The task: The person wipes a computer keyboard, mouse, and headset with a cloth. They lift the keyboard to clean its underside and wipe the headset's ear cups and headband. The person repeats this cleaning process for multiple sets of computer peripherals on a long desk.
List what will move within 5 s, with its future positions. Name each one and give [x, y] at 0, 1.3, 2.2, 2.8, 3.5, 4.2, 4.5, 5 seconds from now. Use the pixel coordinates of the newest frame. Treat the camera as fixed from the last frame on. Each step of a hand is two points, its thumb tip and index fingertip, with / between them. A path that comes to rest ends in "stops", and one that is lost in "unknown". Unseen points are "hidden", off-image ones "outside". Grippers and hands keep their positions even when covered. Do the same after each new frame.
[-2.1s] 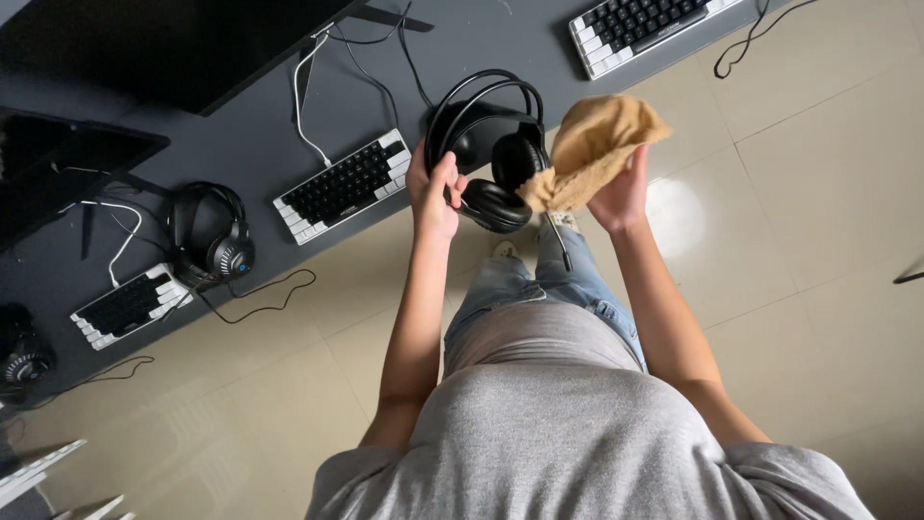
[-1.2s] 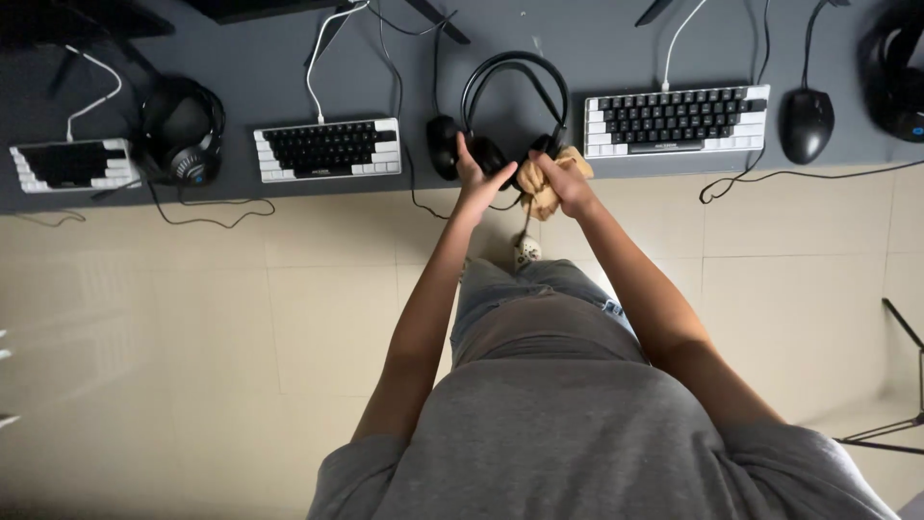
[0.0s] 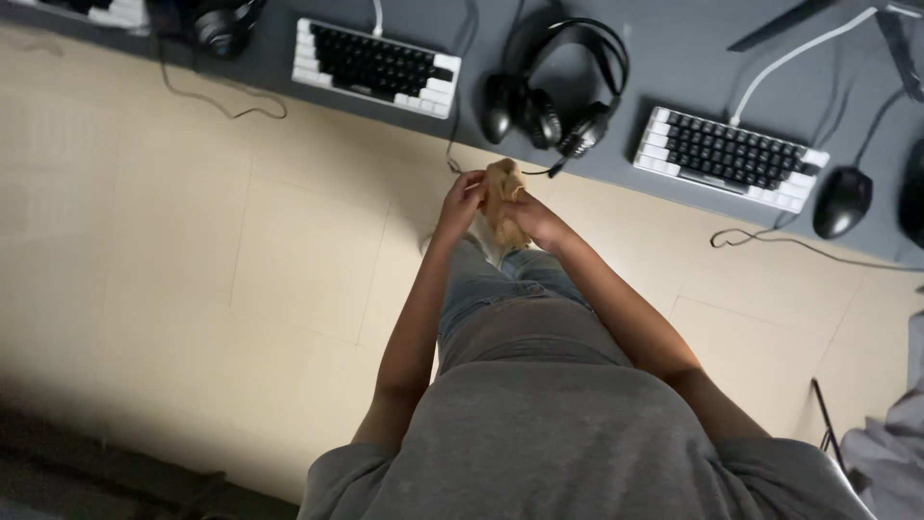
tan cloth: [502, 205] [272, 152] [209, 153] [358, 126] [373, 115] [433, 43] [434, 20] [394, 98]
white keyboard cable: outside outside outside [371, 18] [417, 11] [398, 2] [380, 22] outside
left hand: [483, 184]/[486, 174] [249, 162]/[219, 133] [127, 127]/[131, 122] [380, 53]/[373, 31] [416, 41]/[413, 40] [371, 58]/[365, 65] [361, 67]/[358, 76] [372, 46]/[375, 41]
right hand: [495, 206]/[485, 204] [263, 139]/[248, 126] [256, 142]/[248, 145] [372, 112]/[355, 106] [404, 91]/[367, 80] outside outside [390, 87]/[391, 92]

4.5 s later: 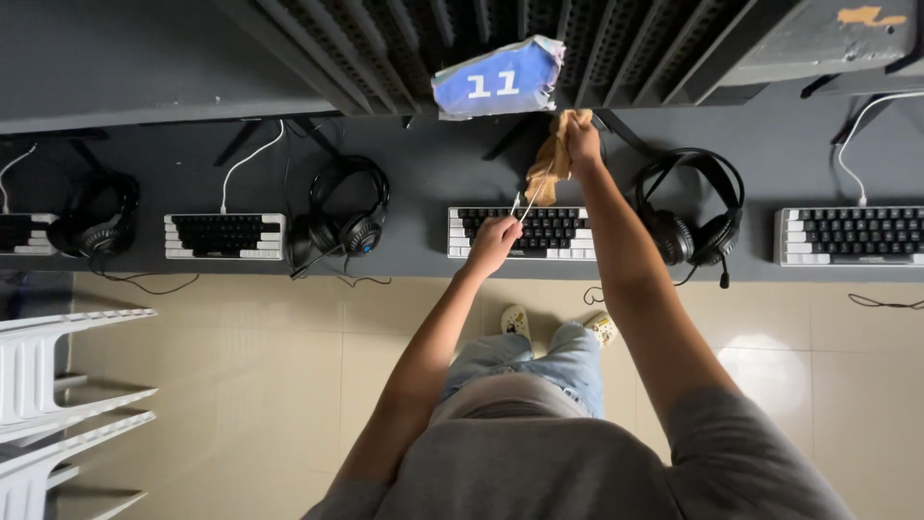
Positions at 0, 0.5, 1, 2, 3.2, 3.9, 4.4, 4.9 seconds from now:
tan cloth: [553, 156] [529, 234] [543, 213] [545, 188] [505, 242] [511, 243] [548, 244] [506, 251]
black and white keyboard: [523, 233] [523, 233] [523, 233] [523, 233] [526, 245] [521, 256] stops
white keyboard cable: [540, 182] [557, 160] [564, 136] [568, 153] [549, 202] stops
left hand: [520, 224]/[515, 231] [526, 202]/[524, 196] [552, 154]/[554, 155] [488, 204]/[470, 186] [464, 227]/[476, 215] [473, 226]/[481, 210] [472, 231]/[478, 217] [474, 231]/[475, 217]
right hand: [569, 111]/[561, 115] [526, 226]/[523, 229] [524, 203]/[538, 204] [519, 201]/[536, 206] [479, 278]/[476, 243] [490, 237]/[490, 214] [536, 256]/[531, 244] [518, 247]/[500, 240]

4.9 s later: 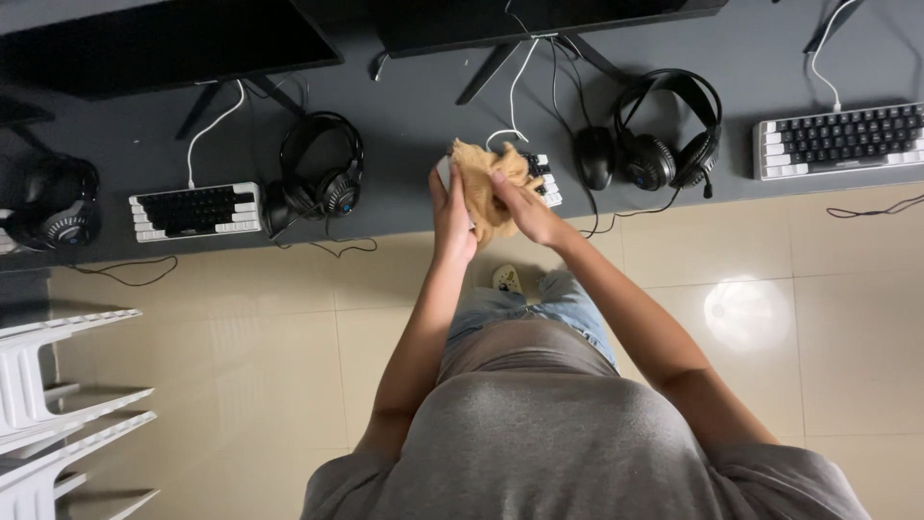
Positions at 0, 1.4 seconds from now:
tan cloth: [488, 185] [539, 177]
left hand: [451, 167]/[451, 155] [459, 189]/[448, 179]
right hand: [499, 176]/[481, 177] [532, 165]/[534, 150]

